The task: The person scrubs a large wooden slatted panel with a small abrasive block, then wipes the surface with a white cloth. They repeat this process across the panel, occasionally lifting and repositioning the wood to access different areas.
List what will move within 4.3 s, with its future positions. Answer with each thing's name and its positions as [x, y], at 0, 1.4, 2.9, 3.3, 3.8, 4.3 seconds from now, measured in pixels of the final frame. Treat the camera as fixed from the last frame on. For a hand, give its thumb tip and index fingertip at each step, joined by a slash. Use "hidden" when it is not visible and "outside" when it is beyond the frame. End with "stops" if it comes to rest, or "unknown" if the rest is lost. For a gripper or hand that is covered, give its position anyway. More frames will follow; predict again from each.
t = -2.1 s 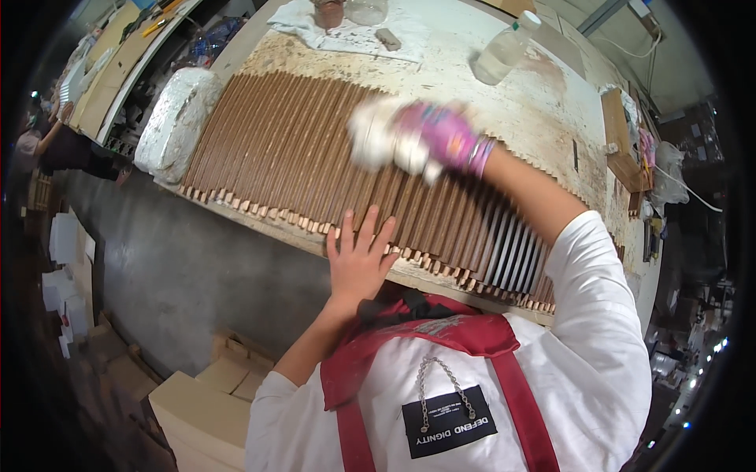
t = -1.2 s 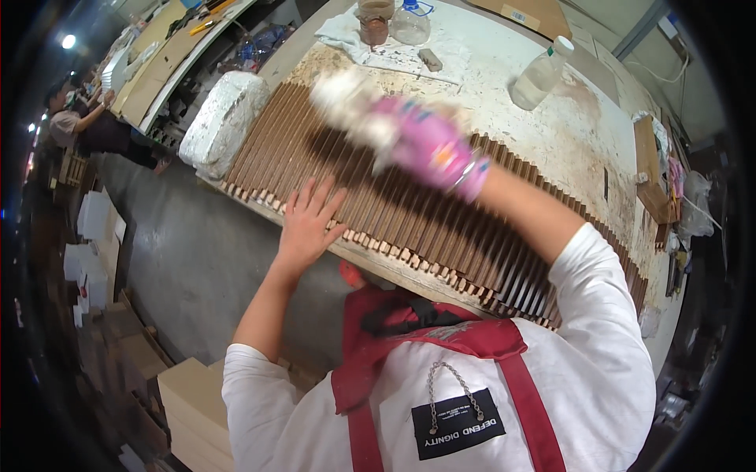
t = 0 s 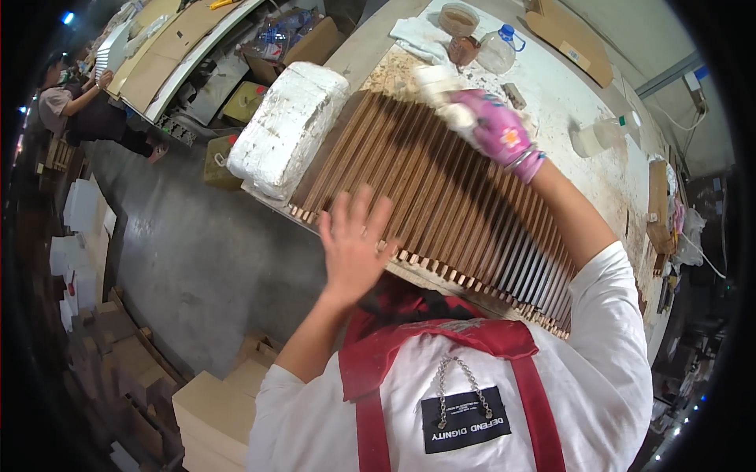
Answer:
crumpled white wiping cloth: [439, 90] [421, 87] [586, 158] [588, 172] stops
left hand: [395, 241]/[386, 203] [333, 173]/[323, 146] [323, 224]/[298, 196] [304, 220]/[288, 193] [328, 172]/[331, 154] [369, 151]/[376, 126]
right hand: [465, 128]/[444, 106] [445, 101]/[438, 81] [588, 177]/[588, 156] [559, 168]/[557, 151] [501, 198]/[508, 166] [504, 201]/[512, 173]

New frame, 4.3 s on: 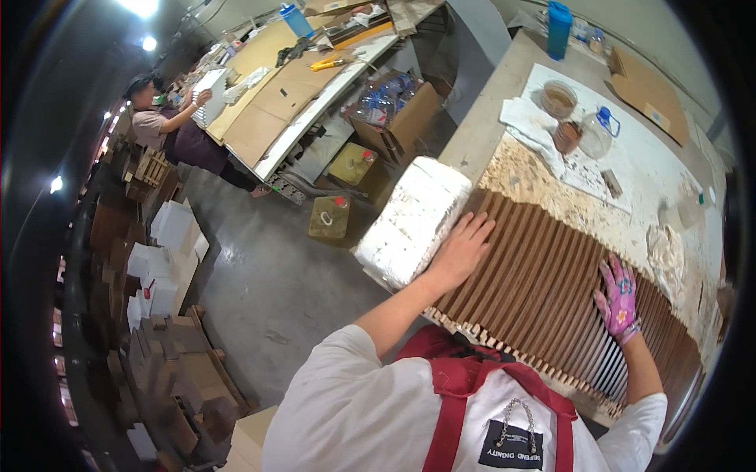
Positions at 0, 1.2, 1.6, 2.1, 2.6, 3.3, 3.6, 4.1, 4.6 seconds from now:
small abrasive block: [612, 183] [612, 183] [612, 183] [612, 183] [610, 184] [600, 197] [603, 208] [596, 224] [597, 227]
left hand: [484, 247]/[491, 224] [471, 245]/[483, 229] [478, 244]/[485, 226] [470, 244]/[480, 228] [477, 250]/[487, 230] [468, 245]/[480, 229] [471, 245]/[483, 226] [475, 248]/[486, 231] [477, 250]/[487, 232]
right hand: [596, 294]/[605, 265] [590, 295]/[599, 264] [594, 291]/[601, 263] [625, 221]/[625, 211] [613, 194]/[624, 176] [611, 206]/[603, 206] [609, 217]/[601, 209] [605, 236]/[606, 221] [605, 239]/[607, 223]

